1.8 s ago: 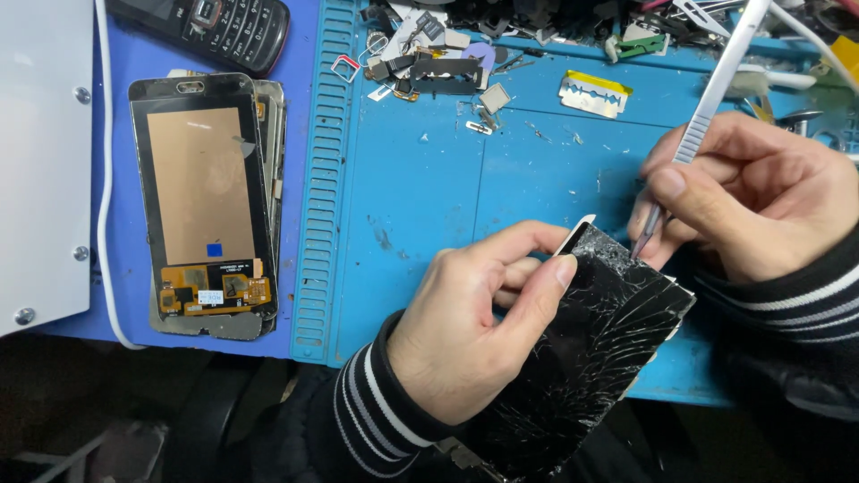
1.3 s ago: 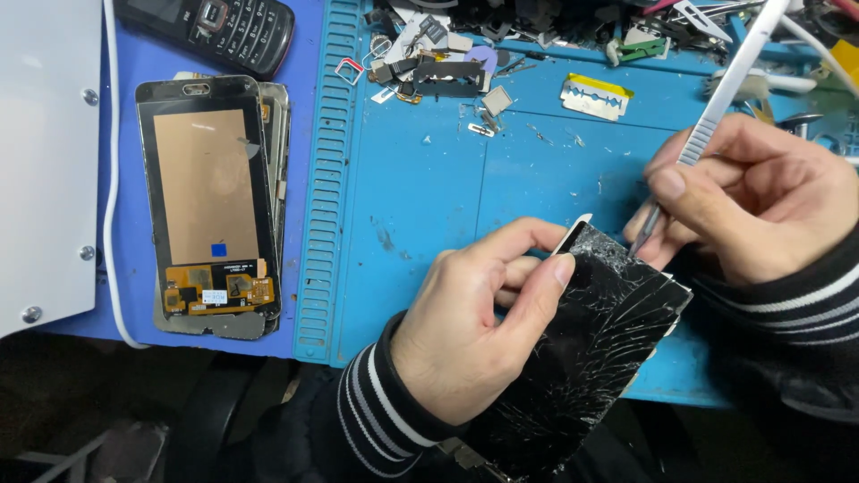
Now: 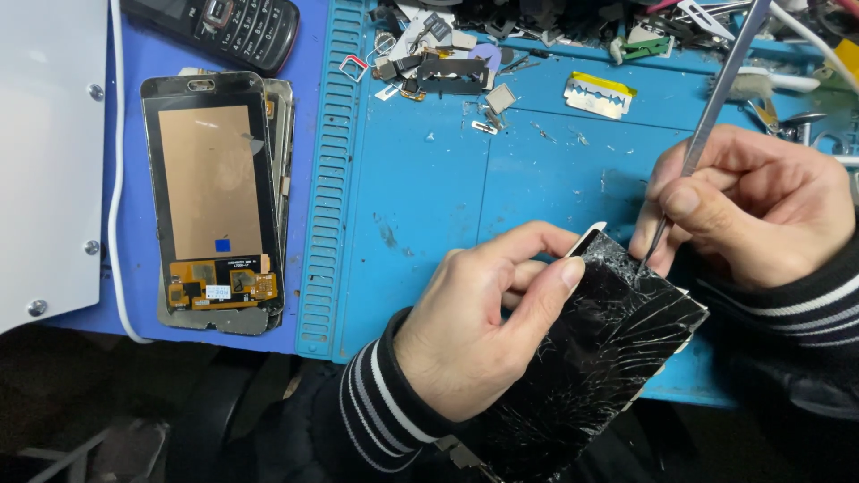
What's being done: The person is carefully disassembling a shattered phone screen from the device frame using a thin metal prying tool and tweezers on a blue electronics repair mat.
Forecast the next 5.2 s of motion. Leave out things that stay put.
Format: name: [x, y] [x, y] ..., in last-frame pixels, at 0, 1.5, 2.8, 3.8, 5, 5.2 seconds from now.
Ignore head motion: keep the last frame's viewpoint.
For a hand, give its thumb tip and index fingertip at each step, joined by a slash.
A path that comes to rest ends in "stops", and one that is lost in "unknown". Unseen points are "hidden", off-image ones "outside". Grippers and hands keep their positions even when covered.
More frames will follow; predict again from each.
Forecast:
smartphone with shattered black screen: [580, 360] [572, 351] [562, 314] [542, 338] [555, 333] [552, 331]
thin metal scalpel-like prying tool: [703, 133] [761, 145] outside [822, 170] [755, 185] [753, 207]
left hand: [572, 277]/[590, 274] [558, 260]/[580, 253] [530, 286]/[520, 195] [542, 277]/[522, 196] [558, 285]/[551, 207] [553, 282]/[549, 200]
right hand: [672, 191]/[664, 188] [690, 195]/[705, 190] [792, 167]/[805, 137] [759, 172]/[820, 134] [711, 187]/[748, 157] [720, 207]/[757, 172]

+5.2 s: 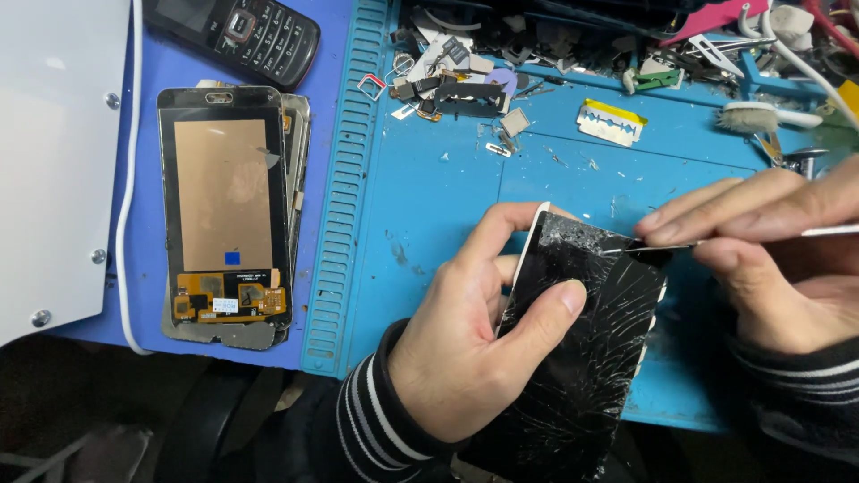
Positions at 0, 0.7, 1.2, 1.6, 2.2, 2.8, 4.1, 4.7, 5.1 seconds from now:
thin metal scalpel-like prying tool: [752, 239] [754, 237] [753, 252] [751, 237] [740, 186] [750, 191] [765, 201] [775, 253] [778, 258]
left hand: [569, 302]/[564, 225] [570, 303]/[559, 225] [569, 307]/[561, 228] [574, 315]/[565, 230] [576, 310]/[564, 225] [580, 311]/[568, 227] [570, 332]/[569, 256] [563, 330]/[558, 246] [561, 316]/[549, 244]
right hand: [721, 238]/[755, 208] [694, 250]/[719, 224] [686, 261]/[715, 236] [686, 254]/[712, 224] [714, 191]/[702, 184] [718, 193]/[723, 189] [748, 201]/[737, 193] [728, 263]/[713, 255] [716, 258]/[683, 256]

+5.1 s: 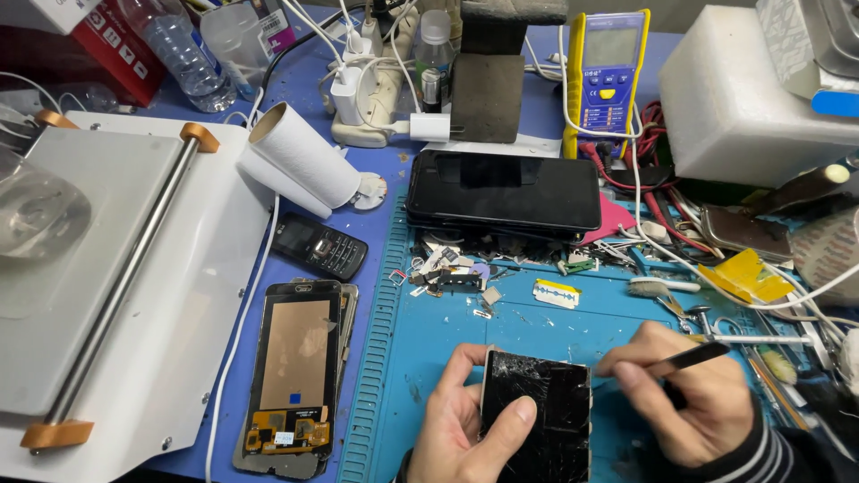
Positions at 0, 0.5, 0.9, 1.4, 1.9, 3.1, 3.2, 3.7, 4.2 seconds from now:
smartphone with shattered black screen: [534, 429] [536, 457] [536, 453] [533, 446] [533, 452] [539, 450] [539, 451] [538, 441] [555, 435]
thin metal scalpel-like prying tool: [663, 366] [685, 315] [662, 327] [659, 335] [663, 329] [665, 352] [654, 352] [634, 379] [613, 409]
left hand: [523, 411]/[513, 362] [535, 415]/[529, 364] [540, 414]/[541, 354] [539, 414]/[542, 352] [541, 417]/[546, 360] [540, 415]/[545, 358] [540, 416]/[545, 359] [542, 406]/[539, 343] [544, 423]/[537, 351]
right hand: [627, 369]/[607, 369] [703, 311]/[688, 299] [677, 314]/[664, 303] [682, 319]/[660, 313] [681, 316]/[651, 337] [683, 315]/[663, 329] [681, 334]/[667, 344] [718, 341]/[701, 342] [599, 407]/[572, 374]

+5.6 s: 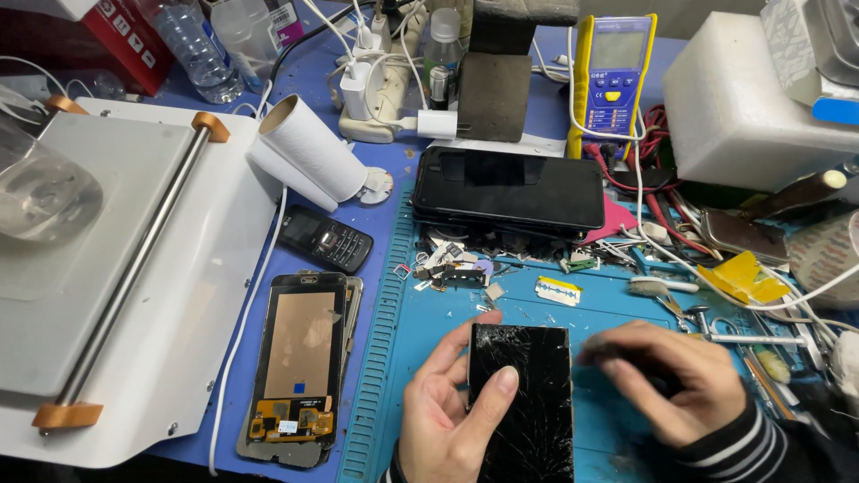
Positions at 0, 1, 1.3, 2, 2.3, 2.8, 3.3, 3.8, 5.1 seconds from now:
smartphone with shattered black screen: [522, 407] [538, 416] [537, 416] [538, 421] [536, 421] [542, 429] [548, 451] [541, 431] [537, 428]
thin metal scalpel-like prying tool: [631, 357] [697, 328] [694, 319] [703, 327] [709, 327] [701, 315] [678, 314] [653, 329] [644, 333]
left hand: [511, 385]/[497, 315] [526, 401]/[521, 330] [527, 403]/[520, 330] [529, 406]/[523, 337] [526, 405]/[520, 334] [535, 412]/[532, 342] [538, 418]/[538, 347] [536, 406]/[535, 340] [536, 404]/[538, 342]
right hand: [619, 372]/[608, 343] [639, 350]/[637, 334] [660, 340]/[649, 326] [643, 347]/[639, 321] [692, 342]/[674, 340] [663, 332]/[657, 326] [646, 335]/[653, 317] [622, 344]/[637, 318] [625, 343]/[631, 319]

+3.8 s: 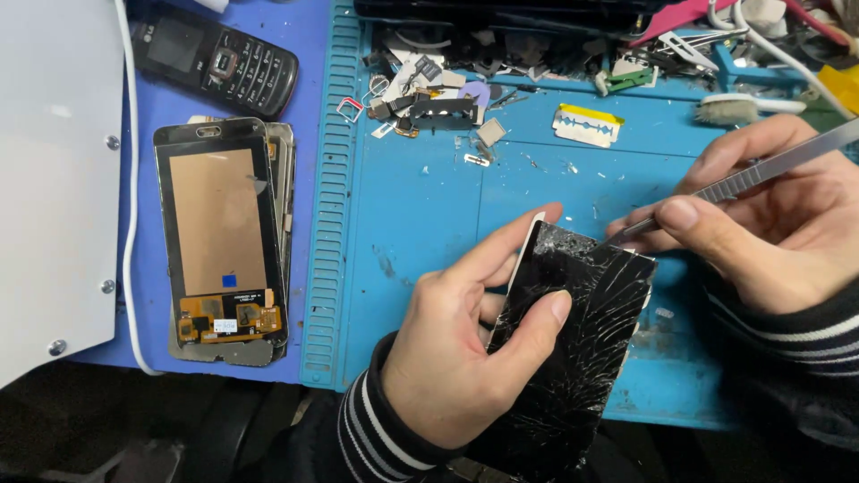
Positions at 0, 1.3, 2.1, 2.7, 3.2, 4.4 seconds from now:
smartphone with shattered black screen: [561, 349] [555, 344] [554, 344] [554, 349] [492, 307] [562, 355]
thin metal scalpel-like prying tool: [734, 185] [715, 190] [716, 190] [757, 178] [737, 216] [726, 204]
left hand: [556, 316]/[559, 215] [556, 312]/[564, 219] [550, 299]/[565, 226] [546, 301]/[559, 221] [453, 247]/[436, 170] [556, 317]/[565, 233]
right hand: [678, 206]/[710, 169] [680, 204]/[698, 169] [688, 207]/[706, 170] [795, 169]/[722, 170] [655, 222]/[675, 207] [695, 215]/[703, 175]

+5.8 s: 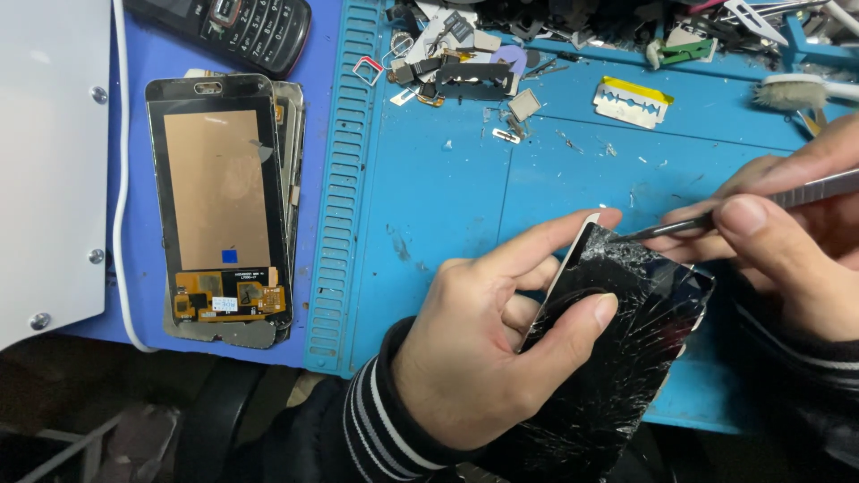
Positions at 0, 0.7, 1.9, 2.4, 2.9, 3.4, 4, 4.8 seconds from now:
smartphone with shattered black screen: [588, 357] [589, 360] [596, 372] [593, 392] [592, 399] stops
thin metal scalpel-like prying tool: [765, 204] [753, 203] [751, 187] [741, 176] [743, 181] [743, 173] [744, 199] [746, 197]
left hand: [596, 319]/[613, 220] [599, 324]/[612, 223] [611, 347]/[623, 248] [621, 376]/[653, 286] [621, 375]/[638, 325] [617, 372]/[634, 325] stops
right hand: [753, 204]/[752, 164] [732, 205]/[747, 171] [725, 200]/[768, 137] [693, 226]/[703, 129] [696, 226]/[719, 176] [696, 227]/[707, 188] [693, 242]/[725, 199] [699, 233]/[729, 192]

